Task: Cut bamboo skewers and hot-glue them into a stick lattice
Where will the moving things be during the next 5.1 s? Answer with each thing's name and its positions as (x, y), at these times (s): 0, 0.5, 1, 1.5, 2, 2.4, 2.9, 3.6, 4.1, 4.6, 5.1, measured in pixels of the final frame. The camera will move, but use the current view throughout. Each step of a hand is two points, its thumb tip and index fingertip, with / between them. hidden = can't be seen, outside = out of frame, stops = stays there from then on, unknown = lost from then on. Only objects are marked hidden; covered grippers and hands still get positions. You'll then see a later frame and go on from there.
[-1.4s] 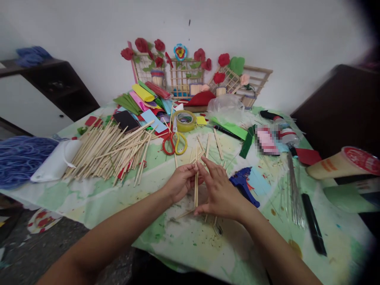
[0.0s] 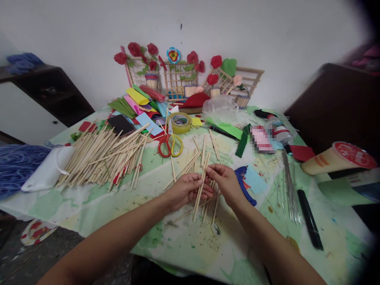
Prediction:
pair of bamboo skewers: (201, 186) (202, 188) (203, 189) (206, 186) (204, 182) (205, 189) (192, 165) (192, 165) (194, 166) (194, 168) (192, 169)
left hand: (206, 181)/(209, 183) (207, 184)/(209, 186) (209, 186)/(210, 188) (210, 190)/(211, 190) (208, 185)/(209, 185) (209, 188)/(211, 190) (195, 168)/(197, 168) (196, 169)/(199, 168) (198, 169)/(200, 169) (196, 169)/(199, 168) (194, 166)/(196, 165)
right hand: (207, 169)/(205, 173) (206, 170)/(209, 176) (207, 170)/(210, 178) (211, 166)/(214, 174) (216, 164)/(214, 155) (221, 168)/(214, 167) (208, 171)/(209, 174) (196, 182)/(197, 184) (194, 183)/(196, 186) (192, 185)/(193, 190) (192, 186)/(195, 192)

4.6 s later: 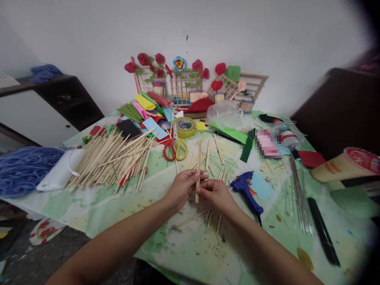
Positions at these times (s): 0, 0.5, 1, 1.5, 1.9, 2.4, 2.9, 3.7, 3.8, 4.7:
pair of bamboo skewers: (198, 172) (197, 173) (195, 175) (196, 174) (197, 176) (201, 184) (203, 187) (208, 191) (210, 189) (219, 202)
blue hot glue gun: (245, 187) (245, 187) (245, 187) (245, 187) (245, 187) (245, 188) (273, 189) (244, 188) (244, 188) (248, 185)
left hand: (201, 173)/(203, 173) (199, 170)/(201, 169) (199, 171)/(198, 169) (199, 170)/(200, 168) (201, 173)/(200, 171) (206, 181)/(205, 180) (208, 184)/(207, 183) (215, 188)/(211, 187) (217, 191)/(212, 189) (221, 205)/(216, 206)
right hand: (197, 189)/(198, 195) (196, 190)/(199, 196) (192, 192)/(197, 198) (194, 192)/(198, 197) (205, 187)/(206, 190) (244, 196)/(250, 196) (275, 195)/(262, 192) (238, 195)/(230, 190) unknown

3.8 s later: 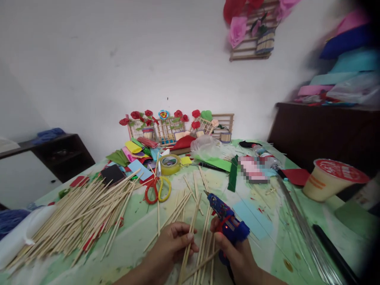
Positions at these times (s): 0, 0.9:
pair of bamboo skewers: (191, 234) (203, 252)
left hand: (197, 235)/(195, 234) (204, 256)/(201, 261)

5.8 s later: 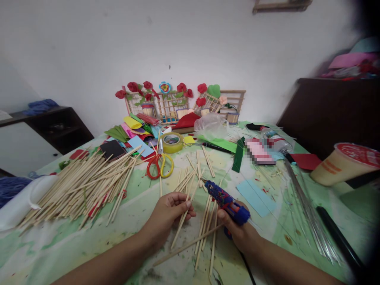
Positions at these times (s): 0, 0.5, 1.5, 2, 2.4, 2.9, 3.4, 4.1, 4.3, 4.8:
pair of bamboo skewers: (185, 214) (185, 211) (200, 231) (202, 230) (202, 231) (201, 231) (203, 232) (205, 240) (202, 251) (190, 229)
blue hot glue gun: (228, 204) (227, 188) (232, 196) stops
left hand: (193, 201)/(190, 203) (193, 200)/(189, 203) (208, 228)/(206, 229) (208, 231)/(206, 232) (208, 233)/(207, 233) (210, 233)/(205, 234) (211, 236)/(206, 235) (204, 225)/(201, 231) (200, 220)/(199, 219) (183, 191)/(179, 195)
right hand: (218, 210)/(226, 219) (227, 195)/(232, 193) (209, 207)/(210, 216) (209, 207)/(210, 216) (208, 207)/(210, 217) (208, 207)/(209, 217) (205, 211)/(207, 223) (199, 227)/(211, 239) (194, 242)/(208, 251) (190, 249)/(196, 252)

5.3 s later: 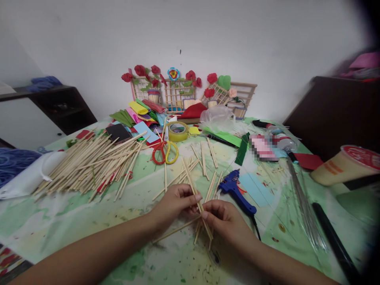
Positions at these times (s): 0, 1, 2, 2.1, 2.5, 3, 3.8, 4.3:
pair of bamboo skewers: (197, 198) (188, 179) (186, 177) (186, 177) (191, 186) (195, 191) (185, 177) (185, 177)
blue hot glue gun: (233, 188) (233, 188) (226, 215) (227, 214) (236, 209) (227, 216) (224, 220) (221, 218)
left hand: (204, 196)/(200, 202) (194, 178)/(191, 185) (192, 174)/(190, 181) (193, 175)/(190, 182) (196, 180)/(193, 186) (199, 186)/(200, 190) (192, 175)/(187, 184) (192, 176)/(188, 184)
right hand: (200, 213)/(197, 218) (236, 197)/(240, 194) (227, 230)/(222, 220) (227, 229)/(223, 221) (233, 221)/(228, 216) (222, 227)/(222, 222) (223, 233)/(226, 236) (221, 231)/(227, 235)

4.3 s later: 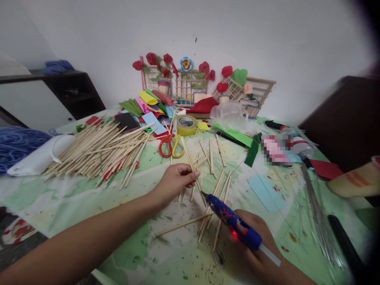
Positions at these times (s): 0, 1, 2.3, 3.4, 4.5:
pair of bamboo skewers: (194, 173) (191, 169) (186, 162) (197, 182) (201, 187)
blue hot glue gun: (233, 221) (231, 219) (232, 217) (243, 189) (243, 189)
left hand: (202, 172)/(196, 180) (201, 171)/(195, 178) (193, 161)/(189, 166) (202, 179)/(196, 182) (209, 185)/(201, 187)
right hand: (230, 234)/(235, 238) (230, 231)/(234, 236) (230, 228)/(236, 235) (230, 221)/(233, 214) (227, 220)/(227, 225)

